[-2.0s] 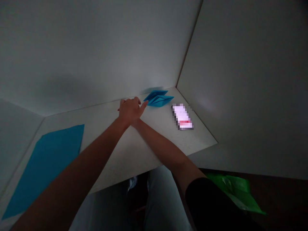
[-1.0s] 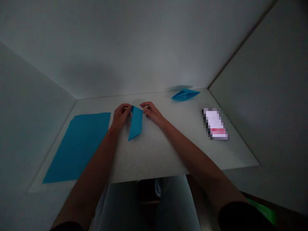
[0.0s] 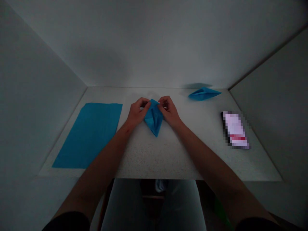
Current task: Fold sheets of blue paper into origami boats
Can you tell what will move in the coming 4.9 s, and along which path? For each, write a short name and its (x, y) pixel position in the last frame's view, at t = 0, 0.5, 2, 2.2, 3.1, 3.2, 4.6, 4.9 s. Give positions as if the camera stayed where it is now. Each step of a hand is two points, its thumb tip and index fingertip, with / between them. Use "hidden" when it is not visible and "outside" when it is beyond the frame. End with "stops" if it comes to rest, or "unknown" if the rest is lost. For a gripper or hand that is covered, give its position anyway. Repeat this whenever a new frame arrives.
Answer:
blue origami paper boat / sheet: (154, 117) (155, 121) (157, 101) (161, 99) (161, 106) (159, 107) (154, 98) (154, 96)
left hand: (152, 103)/(150, 104) (153, 106)/(151, 105) (144, 97)/(138, 89) (152, 105)/(147, 95) (158, 113)/(156, 99) (158, 113)/(155, 99) (151, 105)/(151, 104) (154, 108)/(153, 100)
right hand: (156, 105)/(158, 102) (153, 105)/(156, 106) (165, 97)/(166, 99) (171, 93)/(169, 97) (160, 101)/(162, 103) (159, 102)/(162, 103) (166, 99)/(160, 102) (163, 99)/(160, 104)

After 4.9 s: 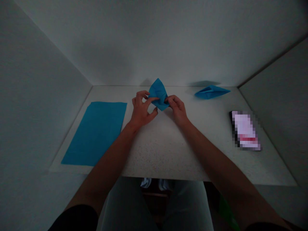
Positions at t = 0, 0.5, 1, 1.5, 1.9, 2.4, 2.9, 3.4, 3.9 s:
blue origami paper boat / sheet: (158, 94) (154, 103) (161, 109) (163, 110) (158, 104) (164, 101) (153, 103) (163, 102) (159, 104)
left hand: (158, 107)/(157, 99) (156, 101)/(150, 91) (158, 104)/(158, 96) (158, 105)/(158, 98) (148, 95)/(147, 97) (158, 108)/(156, 96) (147, 97)/(147, 89) (154, 105)/(153, 97) (152, 103)/(149, 95)
right hand: (169, 98)/(165, 103) (159, 105)/(161, 102) (161, 104)/(163, 101) (165, 98)/(166, 103) (168, 102)/(170, 108) (175, 95)/(174, 98) (160, 106)/(160, 101) (160, 108)/(161, 100) (160, 109)/(160, 99)

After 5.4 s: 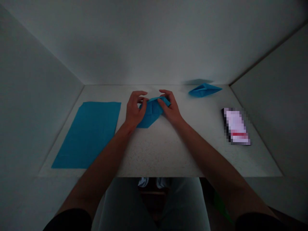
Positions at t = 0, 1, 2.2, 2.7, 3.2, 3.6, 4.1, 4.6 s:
blue origami paper boat / sheet: (152, 111) (151, 106) (152, 105) (148, 93) (112, 119) (84, 138) (88, 140) (91, 134)
left hand: (146, 98)/(145, 95) (147, 99)/(146, 100) (145, 96)/(145, 100) (124, 84)/(127, 92) unknown
right hand: (157, 99)/(158, 93) (153, 107)/(154, 98) (160, 100)/(155, 99) (171, 90)/(164, 91) (162, 95)/(163, 95) (161, 97)/(162, 96) (160, 98)/(159, 98) unknown

